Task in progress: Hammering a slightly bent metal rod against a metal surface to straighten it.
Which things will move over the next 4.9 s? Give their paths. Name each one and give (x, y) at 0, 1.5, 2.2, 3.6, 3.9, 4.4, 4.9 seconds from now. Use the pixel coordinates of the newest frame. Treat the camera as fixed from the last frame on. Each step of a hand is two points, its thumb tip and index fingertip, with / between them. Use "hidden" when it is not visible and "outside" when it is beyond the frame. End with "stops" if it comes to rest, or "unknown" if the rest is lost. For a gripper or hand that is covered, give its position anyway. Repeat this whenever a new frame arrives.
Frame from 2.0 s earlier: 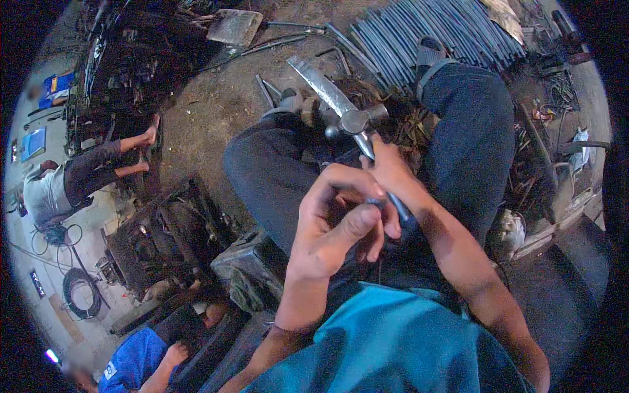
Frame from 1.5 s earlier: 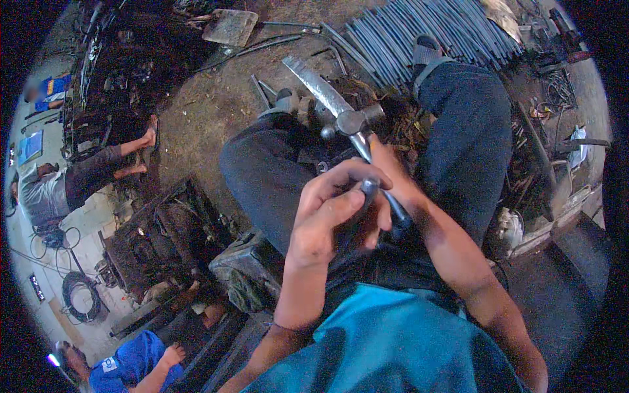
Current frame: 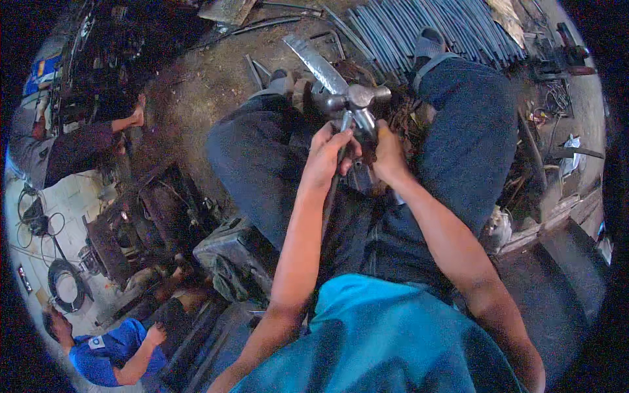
ball-peen hammer with metal handle: (369, 128) (391, 118) (380, 119) (399, 96) (383, 131) (399, 90) (401, 87)
short steel rod: (340, 152) (355, 156) (357, 148) stops
left hand: (348, 129)/(354, 129) (368, 146)/(360, 157) (369, 149)/(361, 147) (364, 151)/(360, 149) (360, 149)/(358, 146) stops
right hand: (365, 144)/(373, 122) (395, 118)/(386, 141) (376, 111)/(376, 133) (409, 86)/(393, 119) (377, 118)/(381, 139) (397, 96)/(387, 116) (406, 84)/(397, 111)

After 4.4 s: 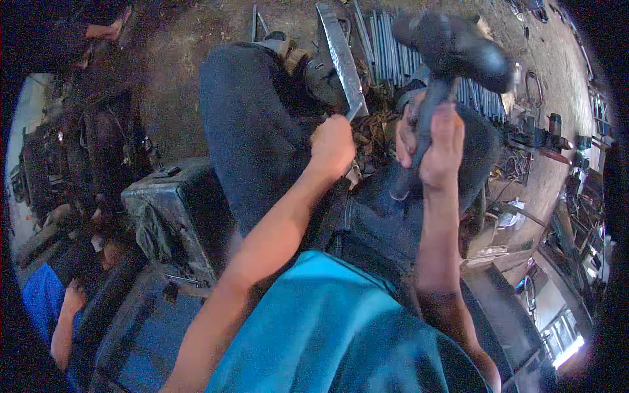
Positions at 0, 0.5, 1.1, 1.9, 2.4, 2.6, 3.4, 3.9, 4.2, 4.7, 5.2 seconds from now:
ball-peen hammer with metal handle: (434, 103) (432, 101) (410, 113) (438, 102) (379, 115) (433, 95) (454, 86) (394, 114) (478, 97) (425, 109) (380, 128)
right hand: (433, 107)/(410, 118) (440, 101)/(415, 118) (416, 108)/(399, 126) (445, 100)/(418, 115) (380, 106)/(372, 128) (440, 94)/(411, 109) (461, 93)/(418, 107) (398, 108)/(387, 128) (483, 108)/(437, 112) (434, 104)/(409, 122) (377, 120)/(373, 137)

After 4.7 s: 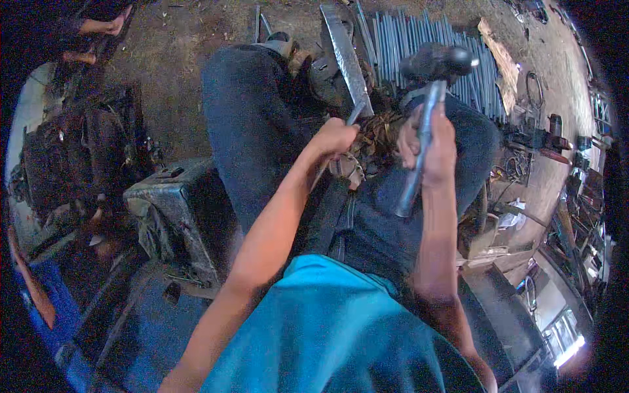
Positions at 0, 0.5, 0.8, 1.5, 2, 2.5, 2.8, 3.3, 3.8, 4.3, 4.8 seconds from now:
ball-peen hammer with metal handle: (430, 110) (385, 129) (463, 96) (444, 101) (385, 124) (415, 117) (386, 134) (428, 104) (385, 132) (509, 96) (415, 114)
left hand: (357, 132)/(348, 141) (357, 139)/(353, 138) (353, 138)/(347, 136) (349, 139)/(346, 141) (352, 139)/(344, 135) (349, 139)/(342, 134) (353, 134)/(342, 131) (346, 130)/(340, 126) (345, 132)/(339, 126) (351, 141)/(344, 130) (347, 137)/(342, 132)
right hand: (439, 106)/(415, 122) (382, 121)/(378, 138) (482, 94)/(440, 106) (452, 99)/(426, 117) (377, 119)/(377, 137) (412, 121)/(397, 133) (382, 125)/(378, 140) (445, 94)/(413, 113) (383, 118)/(376, 138) (516, 110)/(466, 115) (417, 101)/(405, 122)

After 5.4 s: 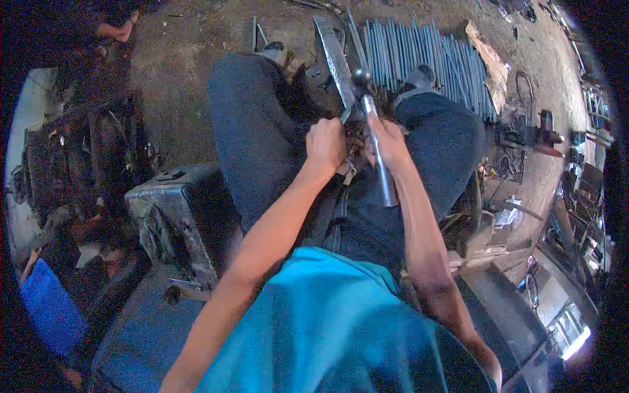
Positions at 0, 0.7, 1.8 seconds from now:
ball-peen hammer with metal handle: (374, 126) (368, 128) (344, 100)
short steel rod: (333, 138) (333, 145) (359, 148)
left hand: (335, 133)/(334, 133) (338, 138)/(336, 137) (378, 160)/(373, 142)
right hand: (367, 115)/(367, 133) (364, 116)/(364, 132) (351, 109)/(353, 108)

